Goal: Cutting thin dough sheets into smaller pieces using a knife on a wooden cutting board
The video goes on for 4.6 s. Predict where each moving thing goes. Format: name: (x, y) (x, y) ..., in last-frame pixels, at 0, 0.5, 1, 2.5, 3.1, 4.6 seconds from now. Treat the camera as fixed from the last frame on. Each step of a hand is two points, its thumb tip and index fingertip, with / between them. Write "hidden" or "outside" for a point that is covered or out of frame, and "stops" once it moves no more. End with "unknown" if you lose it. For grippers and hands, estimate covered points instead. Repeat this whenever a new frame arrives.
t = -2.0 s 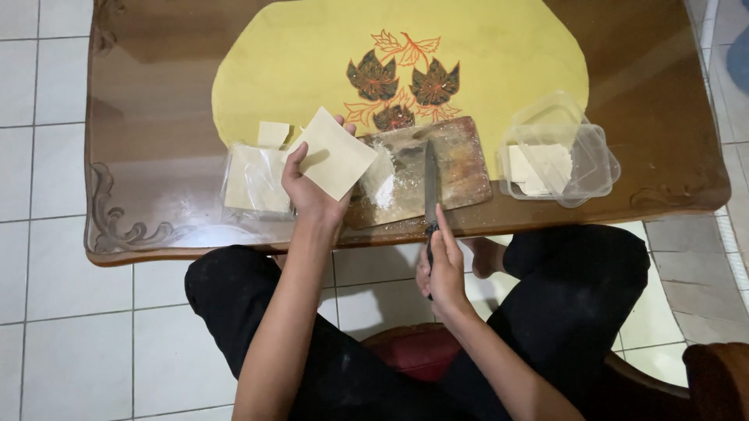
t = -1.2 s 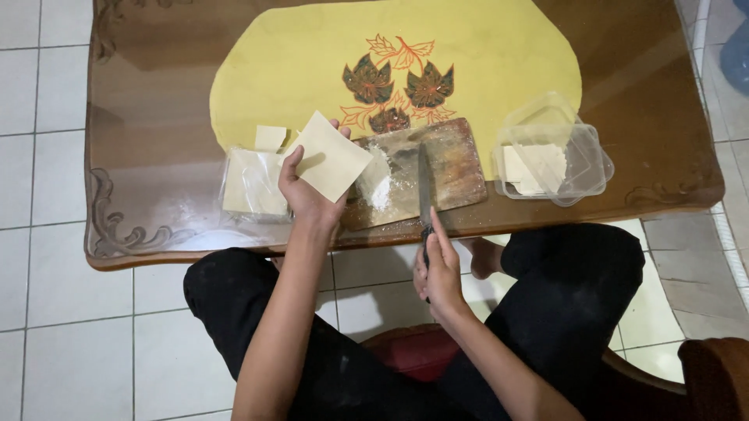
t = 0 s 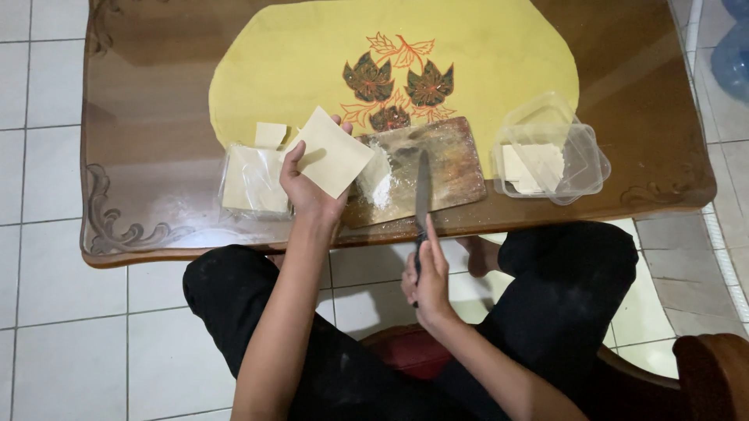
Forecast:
black-handled kitchen knife: (421, 222) (419, 222) (413, 210) (399, 201) (368, 212) (371, 210)
left hand: (303, 144)/(324, 119) (304, 145)/(324, 120) (303, 144)/(324, 118) (290, 144)/(307, 117) stops
right hand: (429, 243)/(429, 217) (427, 244)/(427, 217) (423, 231)/(421, 206) (411, 226)/(406, 199) (385, 237)/(376, 208) (387, 233)/(377, 205)

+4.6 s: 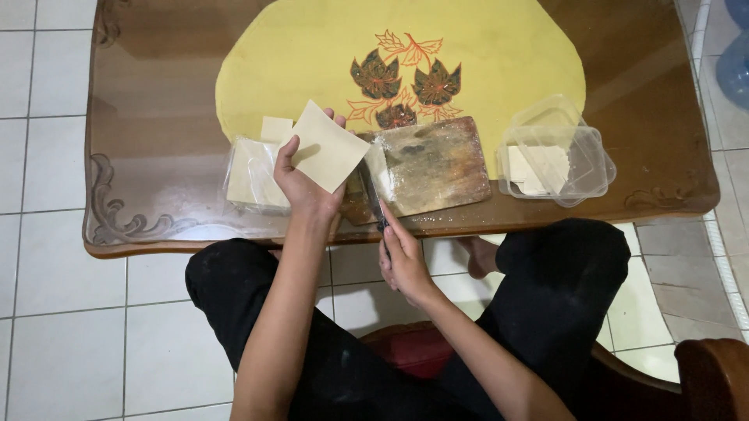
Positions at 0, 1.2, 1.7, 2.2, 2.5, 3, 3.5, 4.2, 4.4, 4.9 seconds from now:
right hand: (391, 231)/(381, 202) (394, 246)/(387, 216) (391, 248)/(383, 219) (395, 244)/(386, 214) (395, 245)/(384, 216) (392, 246)/(382, 216) (392, 245)/(382, 215) (392, 238)/(382, 209) (393, 242)/(384, 213) (395, 246)/(386, 217)

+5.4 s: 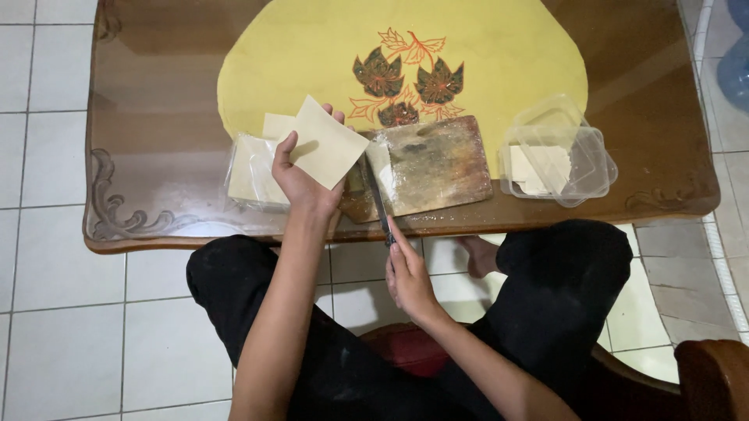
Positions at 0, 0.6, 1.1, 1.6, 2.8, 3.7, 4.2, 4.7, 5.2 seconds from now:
black-handled kitchen knife: (383, 216) (390, 215) (389, 213) (413, 203) (416, 212) (411, 197) (411, 197) (431, 197) (390, 202)
square dough sheet stack: (325, 143) (324, 142) (323, 142) (321, 141) (320, 145) (321, 148) (318, 149) (333, 153) (378, 169)
left hand: (296, 135)/(314, 108) (295, 133)/(314, 106) (294, 134)/(312, 107) (290, 133)/(309, 106) (292, 138)/(309, 109) (293, 141)/(311, 113) (289, 142)/(307, 114) (310, 136)/(328, 118) (370, 162)/(391, 135)
right hand: (398, 247)/(388, 218) (403, 245)/(397, 216) (402, 237)/(397, 208) (425, 224)/(422, 196) (424, 236)/(424, 208) (420, 214)/(417, 187) (423, 214)/(419, 187) (440, 216)/(439, 188) (407, 240)/(397, 209)

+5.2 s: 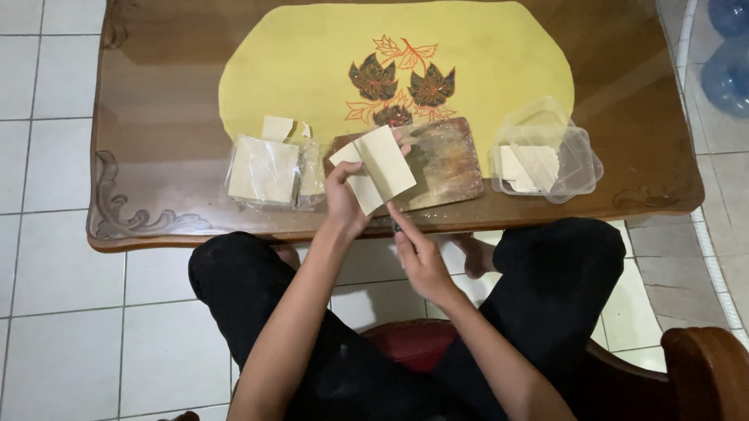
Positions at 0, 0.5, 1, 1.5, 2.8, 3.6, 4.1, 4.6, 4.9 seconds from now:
black-handled kitchen knife: (385, 199) (384, 191) (398, 181) (387, 195) (413, 173) (416, 175) (451, 167) (410, 193) (387, 190)
square dough sheet stack: (373, 167) (372, 167) (373, 168) (377, 170) (378, 174) (381, 175) (389, 180) (388, 186) (398, 181)
left hand: (365, 159)/(386, 135) (364, 160)/(384, 138) (361, 167)/(384, 130) (368, 166)/(392, 138) (363, 178)/(378, 160) (367, 178)/(382, 162) (380, 167)/(404, 139) (348, 152)/(383, 144) (388, 164)/(412, 146)
right hand: (402, 236)/(392, 205) (403, 228)/(391, 200) (415, 216)/(400, 189) (402, 227)/(396, 198) (426, 209)/(423, 180) (427, 205)/(423, 177) (435, 197)/(452, 170) (390, 226)/(414, 191) (395, 225)/(394, 195)

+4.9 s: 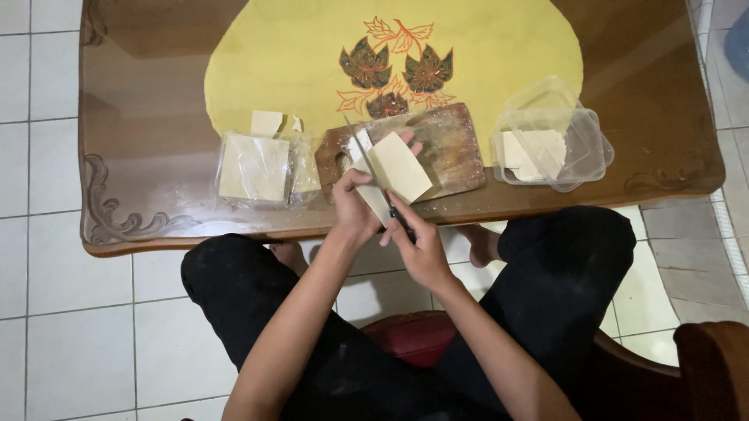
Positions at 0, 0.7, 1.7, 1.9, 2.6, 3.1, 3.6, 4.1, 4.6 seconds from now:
black-handled kitchen knife: (380, 185) (379, 180) (385, 181) (401, 169) (403, 170) (415, 169) (439, 175) (413, 186) (413, 190)
square dough sheet stack: (390, 177) (390, 178) (387, 176) (388, 175) (388, 178) (383, 181) (334, 165) (319, 165) (324, 164)
left hand: (378, 159)/(404, 138) (370, 181)/(397, 132) (367, 181)/(395, 131) (366, 181)/(393, 129) (369, 178)/(394, 131) (361, 181)/(380, 148) (307, 161)/(325, 122) (294, 167)/(313, 123) (296, 164)/(315, 122)
right hand: (389, 221)/(388, 190) (399, 213)/(388, 189) (401, 210)/(393, 182) (410, 201)/(402, 176) (414, 200)/(407, 177) (424, 198)/(419, 176) (450, 191)/(429, 187) (426, 203)/(418, 183) (420, 209)/(426, 176)

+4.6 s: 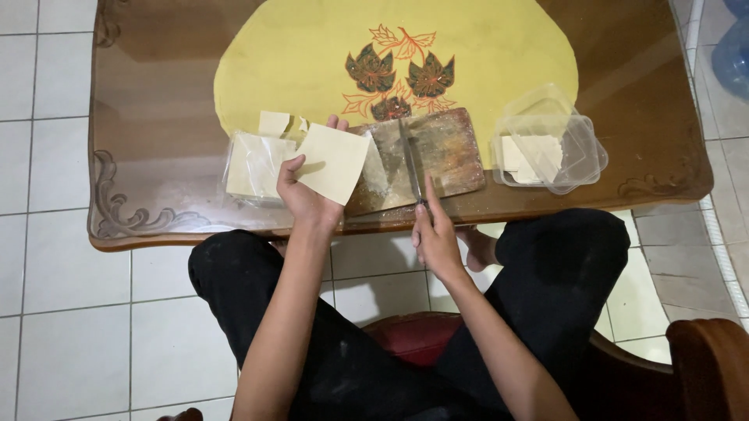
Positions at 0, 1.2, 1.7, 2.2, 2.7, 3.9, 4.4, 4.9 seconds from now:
black-handled kitchen knife: (415, 189) (413, 197) (408, 197) (407, 202) (417, 203) (401, 199) (391, 201) (401, 196)
right hand: (422, 208)/(428, 176) (426, 210)/(426, 182) (421, 211)/(420, 185) (419, 218)/(418, 192) (423, 220)/(424, 193) (412, 220)/(409, 190) (405, 219)/(399, 190) (414, 212)/(410, 183)

